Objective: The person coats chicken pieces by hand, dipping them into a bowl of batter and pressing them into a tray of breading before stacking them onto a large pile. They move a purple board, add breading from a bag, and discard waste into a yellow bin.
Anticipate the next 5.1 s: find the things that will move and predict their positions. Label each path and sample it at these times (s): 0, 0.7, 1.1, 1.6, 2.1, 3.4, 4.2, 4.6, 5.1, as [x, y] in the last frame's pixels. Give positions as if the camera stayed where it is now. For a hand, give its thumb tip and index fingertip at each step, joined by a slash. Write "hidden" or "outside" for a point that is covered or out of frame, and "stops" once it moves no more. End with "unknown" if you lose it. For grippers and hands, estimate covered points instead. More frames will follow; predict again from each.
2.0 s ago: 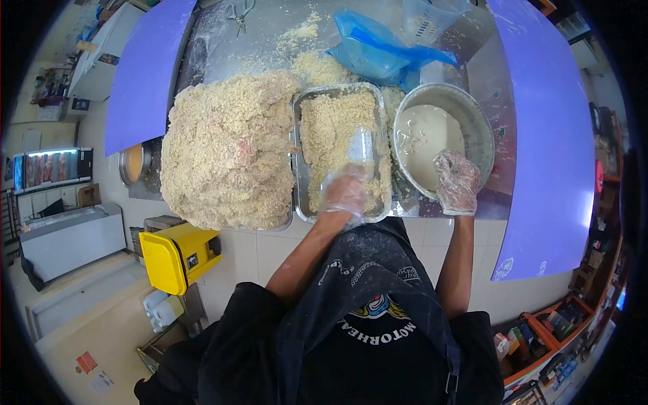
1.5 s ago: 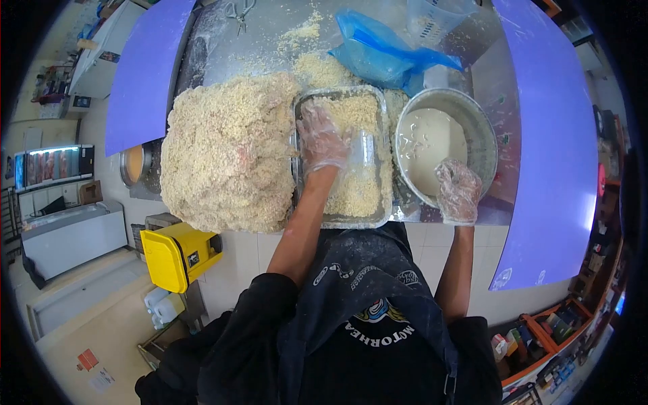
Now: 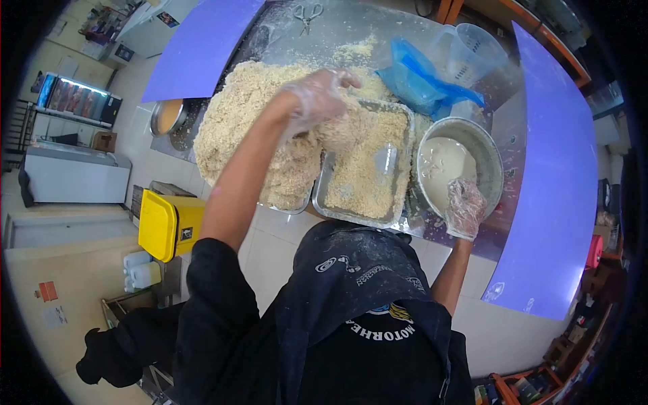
metal breading tray: [366, 164] [366, 164] [366, 164] [366, 164] [366, 164] [366, 164] [366, 164] [366, 178] [367, 172]
breaded chicken piece: [340, 129] [206, 117] [217, 114] hidden hidden hidden hidden hidden hidden
left hand: [336, 110]/[353, 88] [198, 111]/[208, 90] [203, 99]/[203, 84] [427, 262]/[443, 225] [390, 205]/[392, 188] [463, 189]/[469, 185] [360, 151]/[374, 132] [297, 241]/[303, 231] [309, 220]/[316, 210]
right hand: [456, 187]/[457, 183] [451, 186]/[452, 184] [465, 188]/[468, 182] [474, 159]/[478, 149] [427, 183]/[428, 179] [469, 174]/[463, 165] [365, 229]/[360, 236] [358, 234]/[356, 227] [353, 227]/[355, 214]

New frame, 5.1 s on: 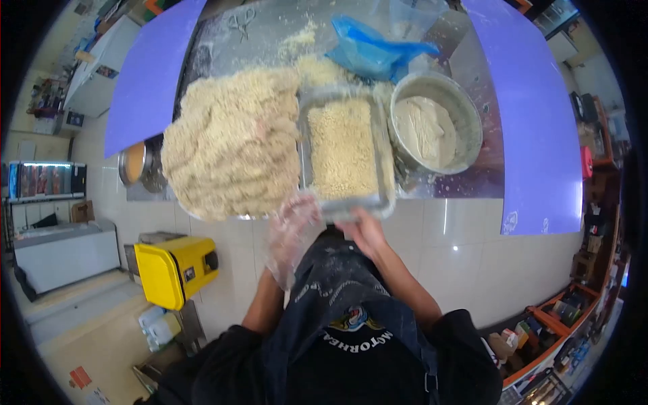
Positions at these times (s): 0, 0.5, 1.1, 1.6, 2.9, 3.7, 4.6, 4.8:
left hand: [307, 214]/[310, 202] [350, 165]/[332, 135] [366, 164]/[363, 145] [363, 170]/[359, 142] [215, 104]/[213, 91] [346, 151]/[349, 139] [355, 180]/[353, 157] [350, 175]/[350, 164]
right hand: [351, 209]/[348, 196] [357, 215]/[352, 212] stops

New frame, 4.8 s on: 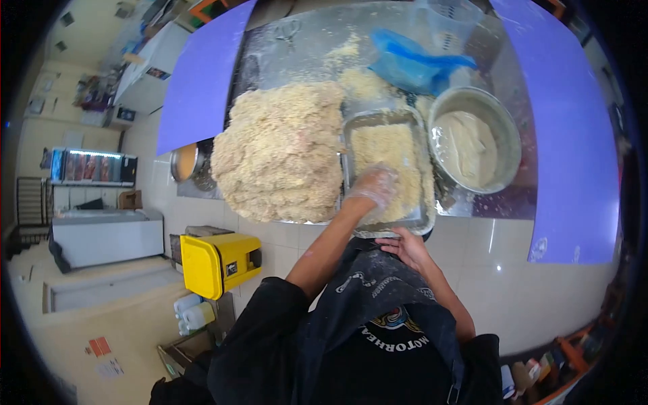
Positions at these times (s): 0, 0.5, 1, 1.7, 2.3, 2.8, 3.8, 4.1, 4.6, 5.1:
small clump of breading: hidden hidden hidden [229, 109] [307, 237] [260, 328] [209, 352] [195, 300] hidden hidden
left hand: [390, 188]/[391, 177] [381, 182]/[387, 172] [270, 127]/[259, 113] [232, 110]/[230, 106] [302, 242]/[302, 233] [259, 332]/[253, 328] [208, 354]/[205, 350] [199, 301]/[200, 300] [267, 295]/[266, 279] [401, 161]/[381, 139]
right hand: [395, 227]/[387, 227] [395, 228]/[387, 227] [395, 228]/[387, 226] [395, 228]/[388, 225] [408, 238]/[402, 236] [442, 260]/[436, 256] [315, 279]/[319, 279] [313, 294]/[315, 292] [373, 303]/[375, 302] [438, 288]/[438, 288]

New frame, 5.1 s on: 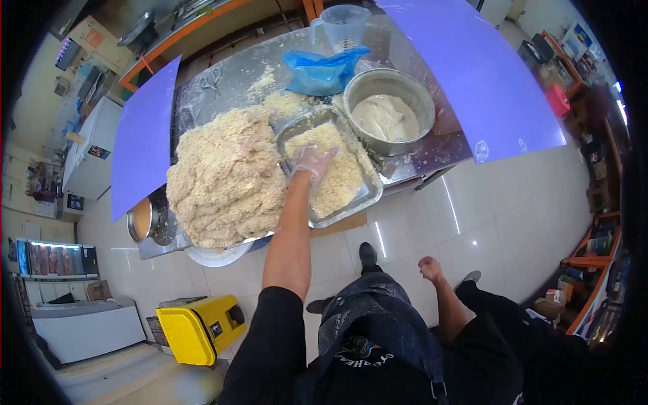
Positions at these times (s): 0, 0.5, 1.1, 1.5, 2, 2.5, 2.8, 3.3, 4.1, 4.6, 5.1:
metal breading tray: [328, 165] [328, 165] [328, 165] [328, 165] [328, 165] [328, 165] [328, 165] [328, 165] [332, 176] [331, 175] [331, 184]
small clump of breading: hidden hidden hidden [261, 310] [202, 385] [199, 375] [190, 357] hidden hidden hidden hidden
left hand: [333, 150]/[311, 140] [355, 169]/[344, 160] [295, 139]/[306, 146] [244, 301]/[255, 313] [193, 383]/[201, 387] [192, 372]/[197, 376] [177, 356]/[185, 356] [167, 354]/[180, 350] [206, 325]/[214, 313] [291, 265]/[295, 251] [316, 187]/[316, 180]
right hand: [420, 262]/[419, 262] [416, 276]/[416, 276] [425, 274]/[425, 276] [400, 263]/[402, 263] [300, 297]/[303, 297] [310, 296]/[312, 294] [262, 310]/[264, 309] [291, 324]/[297, 321] [338, 215]/[344, 201] [336, 217]/[335, 209] [331, 228]/[329, 228]

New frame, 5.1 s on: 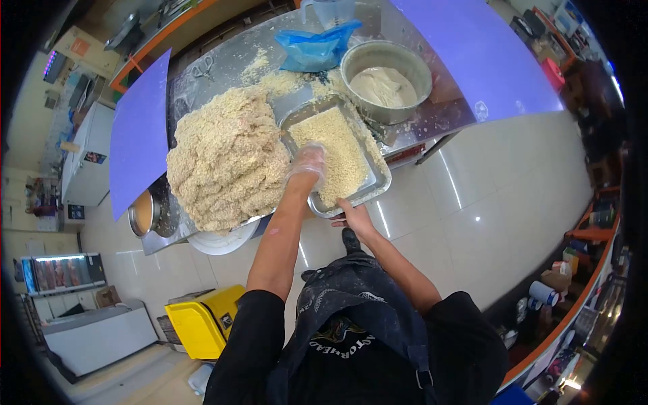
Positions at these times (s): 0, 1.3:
left hand: [319, 159]/[317, 153] [325, 136]/[321, 133]

